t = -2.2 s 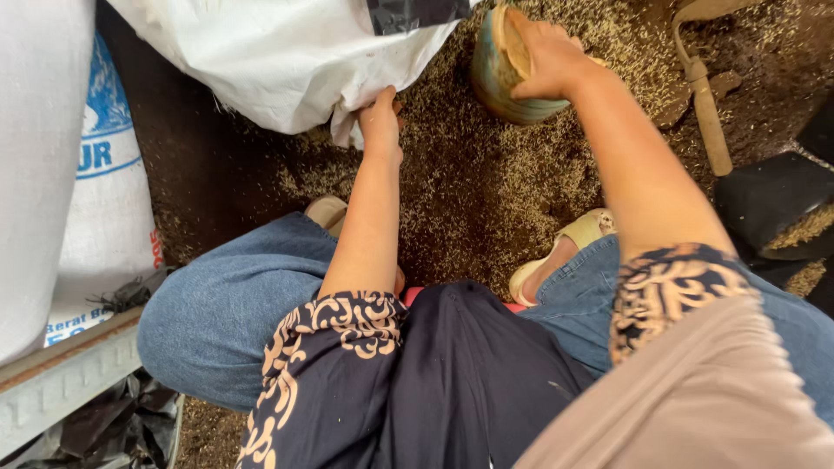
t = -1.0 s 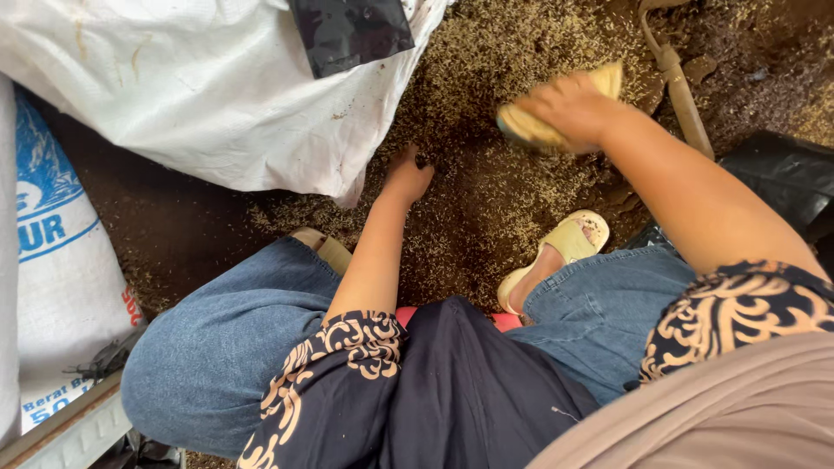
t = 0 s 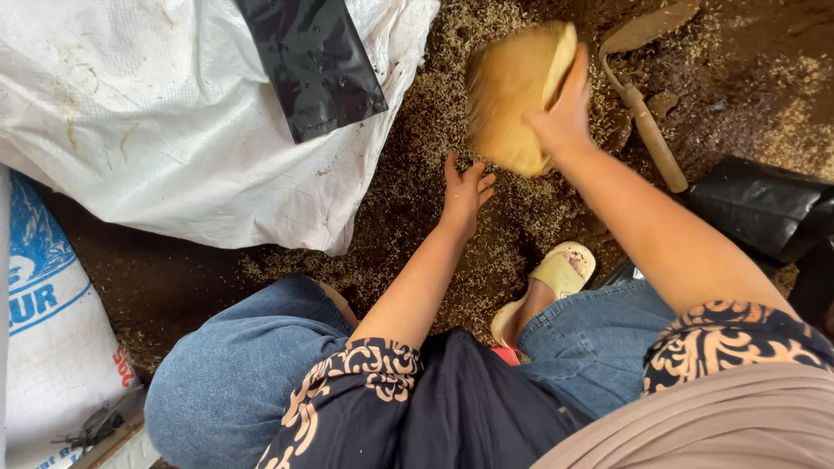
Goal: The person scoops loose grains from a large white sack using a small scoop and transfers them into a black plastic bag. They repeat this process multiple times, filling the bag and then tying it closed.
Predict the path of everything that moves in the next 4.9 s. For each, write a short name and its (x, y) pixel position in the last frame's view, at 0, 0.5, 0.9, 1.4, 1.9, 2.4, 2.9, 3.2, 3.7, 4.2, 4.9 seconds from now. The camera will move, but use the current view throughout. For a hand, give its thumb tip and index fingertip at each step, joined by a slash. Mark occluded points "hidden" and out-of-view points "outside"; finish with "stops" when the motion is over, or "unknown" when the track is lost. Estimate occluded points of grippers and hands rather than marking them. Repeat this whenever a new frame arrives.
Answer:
yellowish plastic scoop: (519, 98) (484, 38) (484, 124) (475, 128) (464, 39) (441, 142) (373, 102) (441, 139) (432, 151) (453, 28) (553, 88)
large white woven sack of grain husks: (202, 117) (202, 117) (202, 117) (202, 117) (164, 132) (163, 138) (157, 139) (162, 138) (159, 137) (205, 136) (205, 136)
left hand: (480, 168)/(452, 155) (426, 215)/(373, 187) (435, 184)/(375, 165) (430, 168)/(370, 167) (341, 116)/(328, 109) (333, 107)/(328, 100) (327, 107)/(324, 93) (334, 104)/(332, 91) (343, 115)/(340, 104) (400, 156)/(372, 164) (432, 150)/(405, 136)
right hand: (523, 115)/(579, 48) (505, 83)/(507, 14) (513, 153)/(498, 92) (504, 161)/(492, 92) (474, 71)/(492, 1) (477, 154)/(433, 107) (394, 142)/(349, 135) (463, 137)/(422, 139) (468, 166)/(425, 166) (475, 56)/outside (564, 106)/(568, 34)

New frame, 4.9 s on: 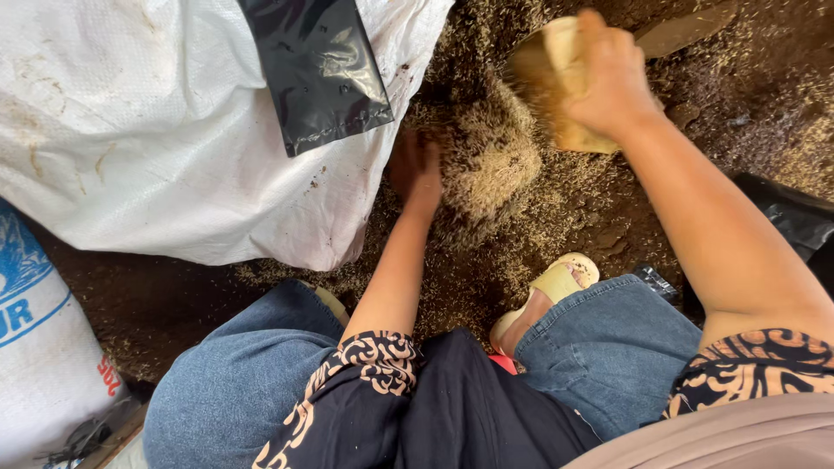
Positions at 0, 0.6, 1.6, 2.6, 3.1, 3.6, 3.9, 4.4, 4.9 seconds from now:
yellowish plastic scoop: (563, 85) (515, 79) (378, 123) (397, 151) (567, 100) (505, 107) (547, 99) (490, 106) (625, 77)
large white woven sack of grain husks: (202, 128) (202, 128) (175, 149) (141, 153) (201, 156) stops
left hand: (435, 146)/(406, 130) (434, 135)/(414, 122) (351, 145)/(346, 138) (340, 103)/(335, 88) (416, 146)/(391, 146) (475, 138)/(450, 123) (434, 148)/(393, 148) (457, 149)/(433, 140) (415, 161)/(377, 162)
right hand: (574, 104)/(580, 28) (535, 115)/(548, 23) (397, 105)/(373, 108) (454, 142)/(408, 136) (573, 116)/(616, 30) (526, 150)/(524, 75) (555, 112)/(586, 31) (514, 147)/(513, 74) (650, 82)/(702, 97)

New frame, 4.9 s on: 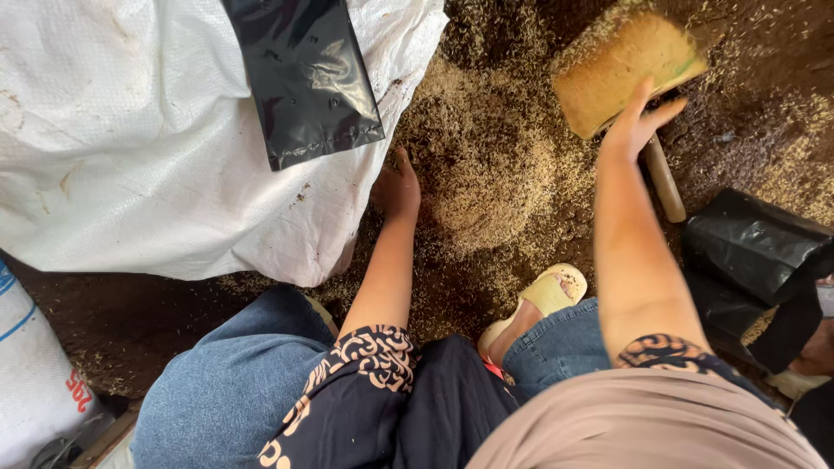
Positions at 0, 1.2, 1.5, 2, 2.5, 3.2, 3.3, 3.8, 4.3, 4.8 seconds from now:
yellowish plastic scoop: (623, 72) (574, 85) stops
left hand: (401, 146)/(361, 146) (404, 134)/(386, 128) (395, 130)/(392, 123) (402, 144)/(375, 144) (389, 152)/(374, 146) (383, 160)/(370, 148) (389, 150)/(372, 140) (398, 125)/(399, 122) (317, 142)/(294, 134) (315, 151)/(294, 137)
right hand: (641, 78)/(687, 96) (418, 89)/(439, 86) (471, 84)/(482, 94) (462, 93)/(484, 75) (397, 102)/(406, 66) (432, 96)/(444, 79) (424, 101)/(441, 91) (443, 109)/(458, 95) (343, 146)/(326, 126) (273, 79)/(263, 44)

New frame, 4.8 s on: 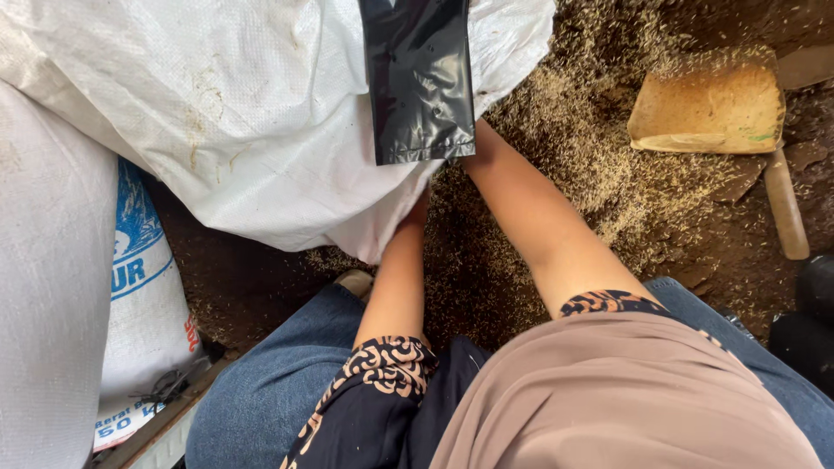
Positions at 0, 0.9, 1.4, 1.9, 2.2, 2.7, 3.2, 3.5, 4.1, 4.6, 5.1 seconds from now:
pink plastic string: hidden hidden (541, 170) (613, 128) (658, 132) outside stops
left hand: (415, 150)/(396, 136) (474, 158)/(449, 153) (563, 183)/(539, 150) (552, 183)/(532, 149) (546, 176)/(523, 146) (500, 162)/(461, 147) (544, 143)/(511, 135) (553, 166)/(538, 148) (499, 176)/(476, 159) (501, 173)/(473, 158) (520, 166)/(486, 158)
right hand: (392, 83)/(386, 51) (496, 137)/(512, 114) (540, 146)/(536, 142) (612, 141)/(609, 132) (650, 124)/(637, 117) (729, 128)/(707, 117) (607, 134)/(598, 143) (589, 106)/(617, 95) (550, 141)/(540, 114) (585, 140)/(594, 106) (607, 160)/(613, 170)

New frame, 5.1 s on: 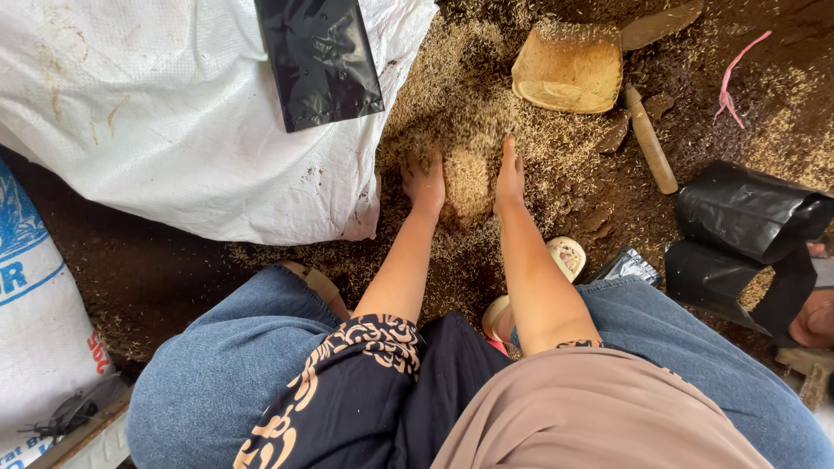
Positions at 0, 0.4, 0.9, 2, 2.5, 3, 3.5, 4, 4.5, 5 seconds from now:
left hand: (438, 153)/(409, 151) (445, 128)/(429, 126) (436, 167)/(412, 179) (406, 141)/(379, 143) (405, 134)/(378, 139) (415, 131)/(415, 133) (419, 154)/(390, 149) (412, 135)/(405, 146) (411, 143)/(381, 149) (404, 126)/(400, 133)
right hand: (510, 138)/(520, 151) (511, 106)/(523, 119) (481, 169)/(489, 176) (533, 89)/(538, 70) (500, 55)/(503, 58) (493, 69)/(492, 77) (523, 114)/(524, 114) (507, 70)/(513, 80) (462, 78)/(468, 75) (467, 82)/(479, 81)

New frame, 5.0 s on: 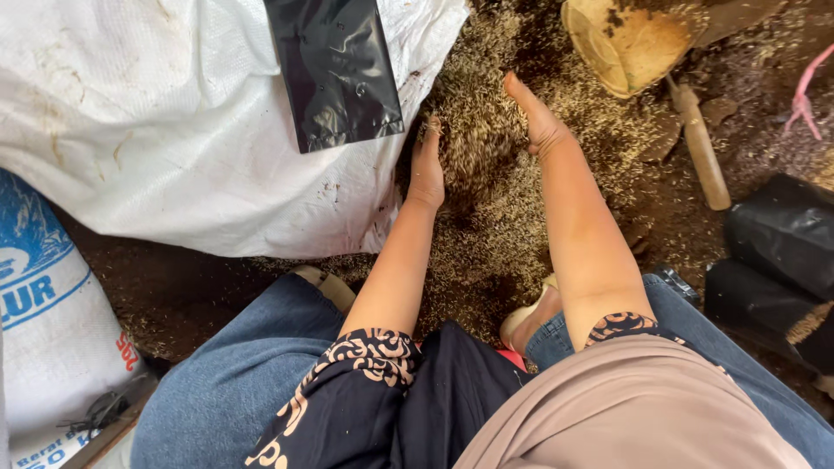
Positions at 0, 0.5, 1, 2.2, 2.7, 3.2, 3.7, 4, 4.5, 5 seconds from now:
flat black plastic bag: (336, 68) (336, 68) (336, 68) (336, 68) (336, 68) (336, 68) (336, 68) outside (374, 15) (411, 91)
left hand: (433, 129)/(428, 133) (477, 215)/(463, 164) (458, 189)/(459, 171) (462, 165)/(455, 140) (509, 175)/(475, 131) (440, 206)/(429, 186) (449, 104)/(465, 99) (407, 125)/(410, 103) (360, 112)/(362, 96) (399, 143)/(404, 114)
right hand: (503, 85)/(515, 81) (476, 189)/(488, 154) (496, 204)/(494, 165) (541, 146)/(524, 128) (516, 146)/(521, 115) (474, 247)/(470, 239) (478, 109)/(478, 107) (407, 110)/(394, 83) (384, 144)/(383, 131) (406, 120)/(401, 113)

